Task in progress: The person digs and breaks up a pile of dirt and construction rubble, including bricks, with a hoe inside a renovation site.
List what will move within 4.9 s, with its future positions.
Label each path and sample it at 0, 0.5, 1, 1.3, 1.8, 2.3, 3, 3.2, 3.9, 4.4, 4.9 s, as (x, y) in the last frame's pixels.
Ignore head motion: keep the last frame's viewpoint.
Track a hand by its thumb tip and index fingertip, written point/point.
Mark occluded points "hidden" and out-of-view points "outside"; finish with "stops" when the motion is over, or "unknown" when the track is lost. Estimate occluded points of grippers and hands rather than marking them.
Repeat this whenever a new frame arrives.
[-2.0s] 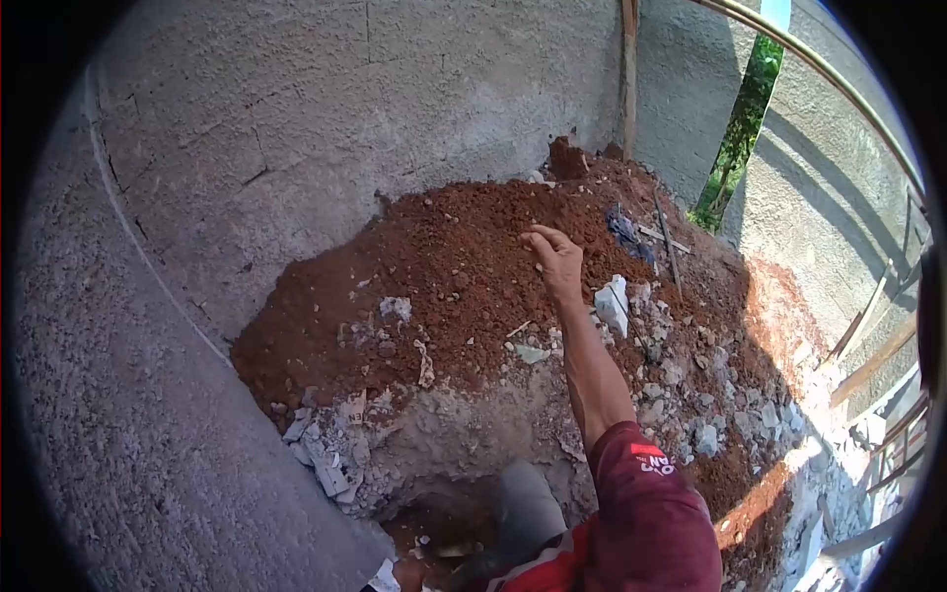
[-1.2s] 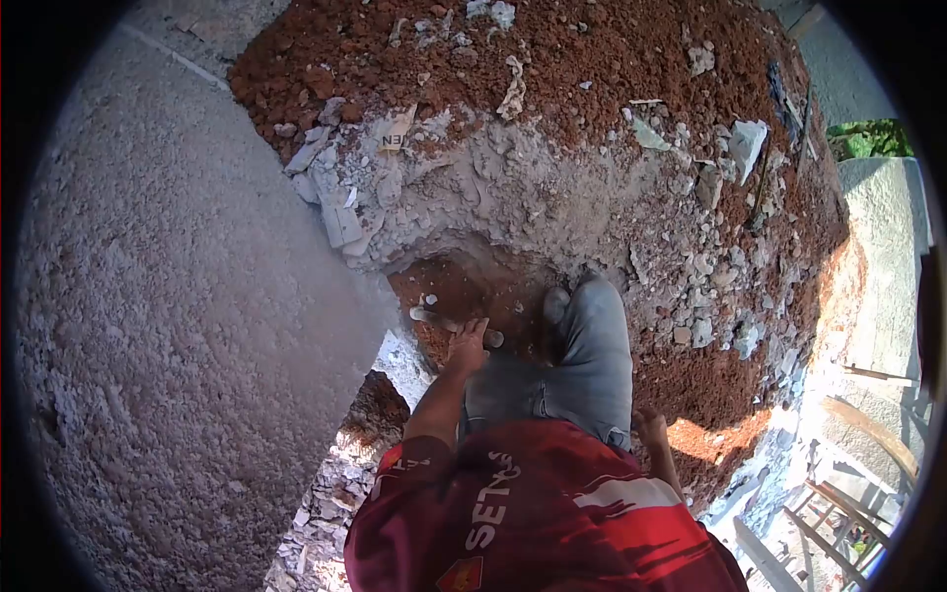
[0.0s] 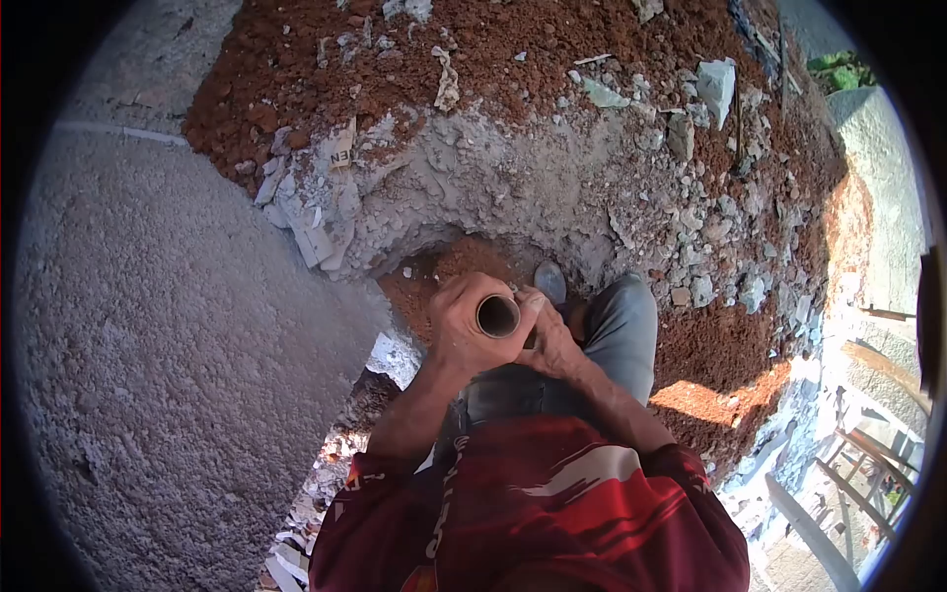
hoe with a long pipe handle: (497, 315) (549, 334) hidden (768, 146) (536, 313) (463, 291) (442, 278) (453, 279) (442, 288) (530, 285) outside
left hand: (535, 304)/(507, 303) (543, 368)/(513, 299) (755, 55)/(740, 39) (686, 193)/(675, 164) (506, 325)/(505, 309) (463, 304)/(458, 288) (444, 281)/(441, 273) (468, 281)/(466, 271) (463, 292)/(453, 286) (508, 296)/(493, 290) (736, 27)/(678, 7)
right hand: (513, 351)/(525, 300) (521, 337)/(532, 320) unknown

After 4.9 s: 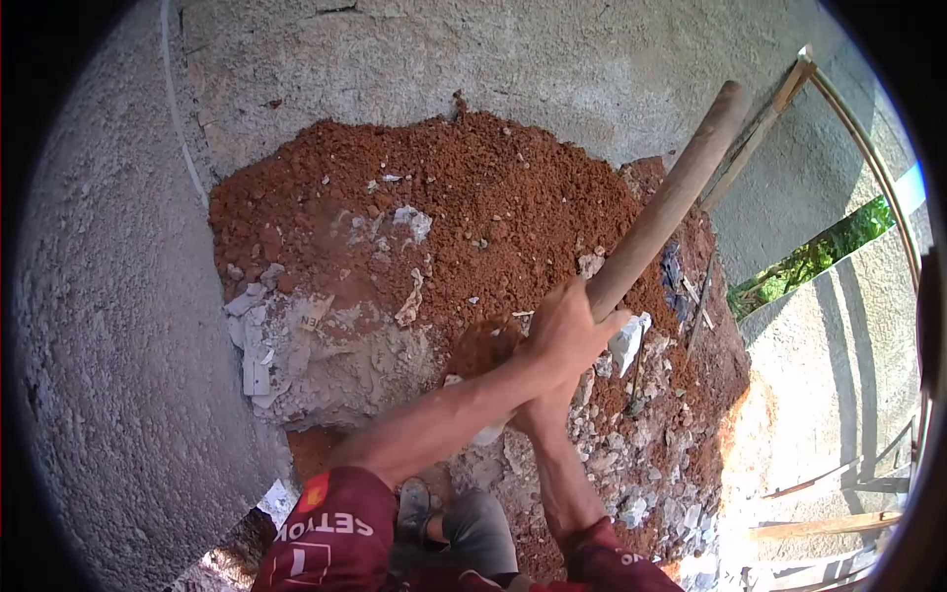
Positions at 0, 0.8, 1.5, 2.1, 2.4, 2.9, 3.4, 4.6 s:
hoe with a long pipe handle: (599, 289) (438, 522) (341, 479) (352, 484) (357, 478) (347, 479) (410, 489) (594, 415)
left hand: (623, 321)/(589, 304) (457, 530)/(462, 518) (329, 484)/(330, 475) (362, 487)/(361, 481) (374, 486)/(372, 478) (363, 486)/(356, 477) (409, 488)/(394, 484) unknown
right hand: (532, 355)/(528, 343) (534, 507)/(559, 476) (384, 491)/(391, 479) (396, 490)/(403, 480) (402, 488)/(408, 478) (375, 490)/(382, 477) (392, 520)/(394, 503) (569, 422)/(577, 429)

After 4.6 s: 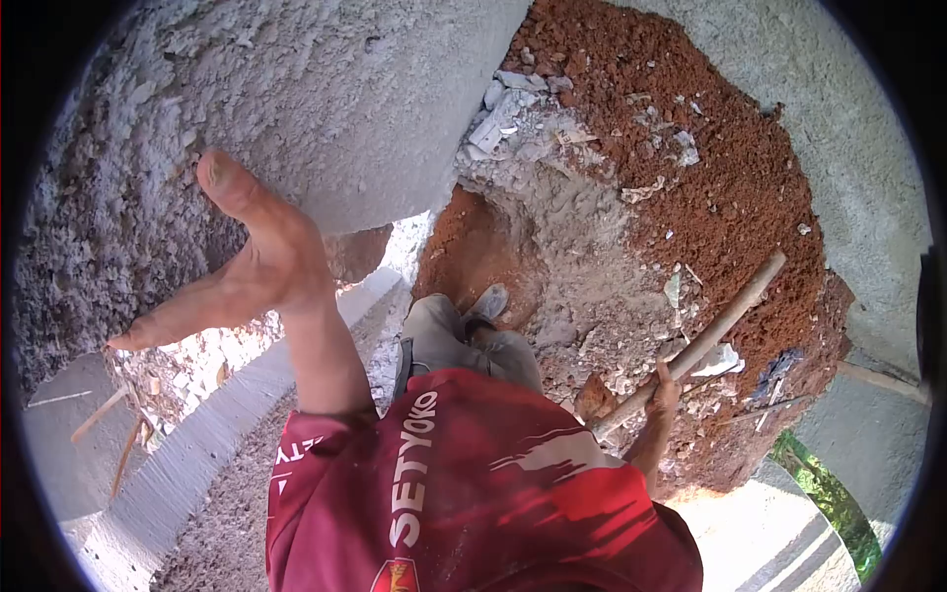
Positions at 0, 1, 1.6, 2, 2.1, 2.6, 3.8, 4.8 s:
hoe with a long pipe handle: (673, 373) (584, 328) (517, 322) (519, 339) (514, 346) (466, 367) (449, 265) (447, 288)
left hand: (228, 152)/(130, 318) (275, 150)/(274, 133) (241, 176)/(133, 278) (232, 172)/(121, 306) (230, 185)/(120, 306) (460, 455)/(424, 424) (453, 304)/(447, 304) (447, 333)/(439, 331)
right hand: (659, 360)/(657, 369) (574, 371)/(580, 353) (555, 313)/(543, 298) (539, 316)/(530, 311) (527, 326)/(519, 322) (487, 350)/(479, 347) (444, 247)/(457, 240) (439, 286)/(448, 283)

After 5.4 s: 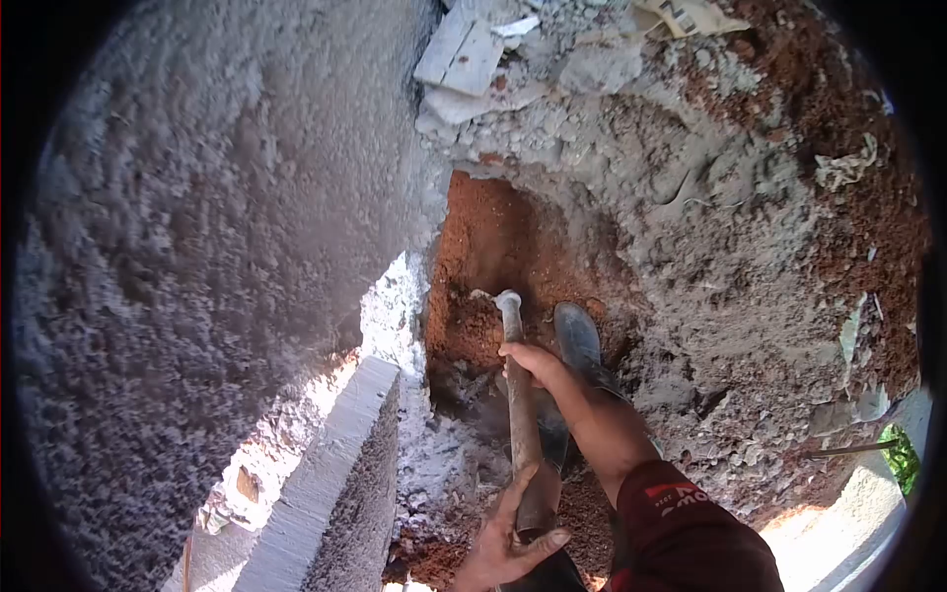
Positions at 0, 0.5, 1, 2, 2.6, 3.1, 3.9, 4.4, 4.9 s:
hoe with a long pipe handle: (518, 392) outside hidden hidden (490, 380) (472, 338) (500, 334) (435, 297) (448, 324)
right hand: (499, 349)/(504, 358) (694, 480)/(679, 476) outside unknown

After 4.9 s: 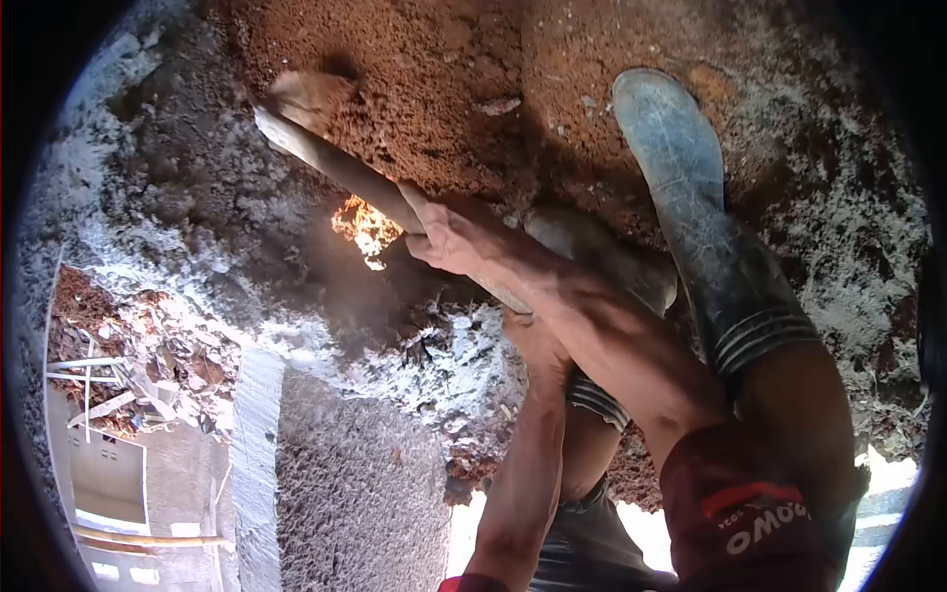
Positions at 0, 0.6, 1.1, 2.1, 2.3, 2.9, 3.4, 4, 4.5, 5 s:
hoe with a long pipe handle: (377, 189) (354, 163) (361, 177) (376, 169) (401, 184) (405, 175) (448, 196) (369, 112) (380, 111) (361, 82)
left hand: (549, 292)/(532, 279) (463, 226)/(441, 216) (481, 234)/(465, 225) (546, 244)/(537, 232) (558, 281)/(551, 269) (551, 256)/(538, 246) (604, 341)/(597, 324) (503, 164)/(499, 162) (535, 168)/(520, 165) (496, 129)/(492, 119)
right hand: (427, 231)/(392, 207) (371, 213)/(374, 142) (415, 226)/(395, 166) (432, 189)/(423, 184) (453, 234)/(459, 195) (447, 228)/(454, 190) (518, 290)/(534, 247) (394, 143)/(406, 97) (415, 160)/(419, 117) (396, 122)/(408, 83)

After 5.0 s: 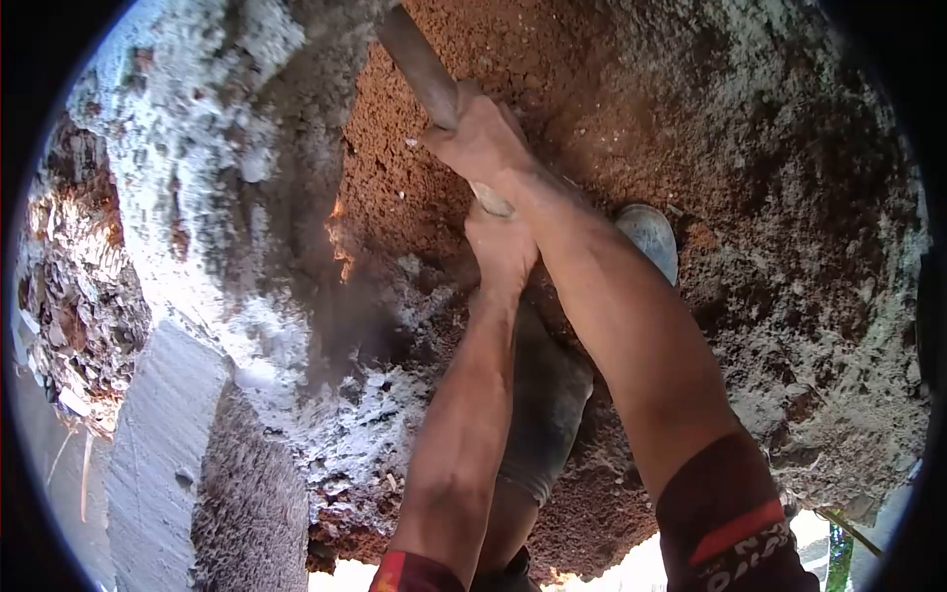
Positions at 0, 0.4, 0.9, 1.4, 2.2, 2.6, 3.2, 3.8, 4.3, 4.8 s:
hoe with a long pipe handle: (434, 89) (441, 82) (444, 74) (460, 91) (425, 66) (473, 31) (445, 52) (411, 77) (400, 104) (420, 120)
left hand: (524, 204)/(518, 192) (568, 189)/(555, 181) (565, 187)/(553, 180) (589, 200)/(574, 187) (567, 167)/(551, 156) (636, 138)/(615, 129) (588, 176)/(578, 163) (531, 179)/(521, 169) (514, 226)/(505, 219) (532, 254)/(523, 240)
right hand: (445, 148)/(469, 118) (464, 138)/(486, 110) (463, 126)/(484, 103) (484, 147)/(500, 122) (449, 114)/(463, 98) (494, 73)/(512, 56) (491, 103)/(489, 90) (432, 123)/(445, 113) (430, 173)/(446, 163) (460, 155)/(458, 166)

